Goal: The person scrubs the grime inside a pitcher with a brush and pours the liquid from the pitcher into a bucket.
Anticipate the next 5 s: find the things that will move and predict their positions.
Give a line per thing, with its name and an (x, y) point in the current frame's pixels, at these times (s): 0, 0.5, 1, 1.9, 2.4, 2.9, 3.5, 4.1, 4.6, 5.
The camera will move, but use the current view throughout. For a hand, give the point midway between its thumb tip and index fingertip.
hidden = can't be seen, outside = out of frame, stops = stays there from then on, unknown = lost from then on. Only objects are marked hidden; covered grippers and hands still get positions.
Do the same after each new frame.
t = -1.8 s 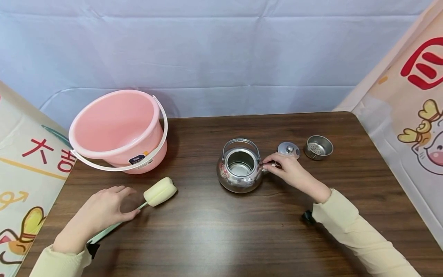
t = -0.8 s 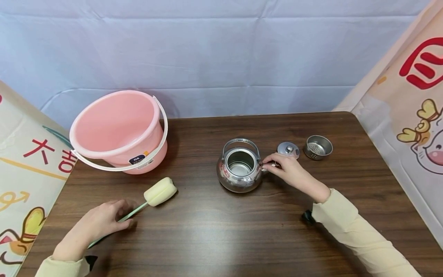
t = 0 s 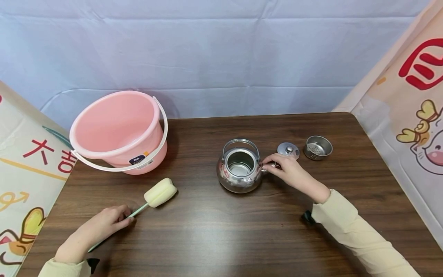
yellow sponge brush with green handle: (152, 198) (151, 197) (151, 195) (156, 191) (164, 184) (174, 179) (184, 173) (194, 167) (201, 160) (207, 156)
left hand: (138, 219) (138, 218) (134, 214) (133, 203) (139, 198) (148, 191) (157, 184) (166, 175) (174, 168) (179, 163)

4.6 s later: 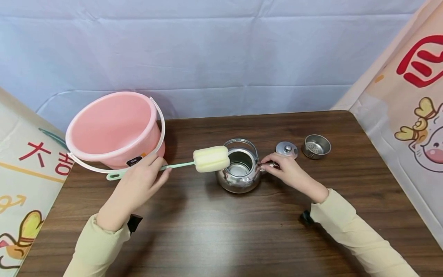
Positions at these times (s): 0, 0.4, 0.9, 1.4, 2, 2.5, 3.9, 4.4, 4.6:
yellow sponge brush with green handle: (199, 161) (205, 156) (209, 155) (216, 155) (222, 158) (226, 159) stops
left hand: (172, 170) (176, 164) (180, 158) (187, 154) (196, 155) (203, 155) (208, 155) stops

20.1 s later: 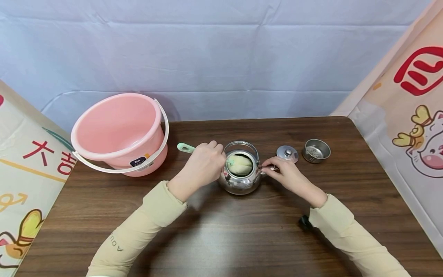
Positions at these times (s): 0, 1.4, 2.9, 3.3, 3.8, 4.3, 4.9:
left hand: (222, 159) (227, 168) (220, 159) (222, 157) (225, 162) stops

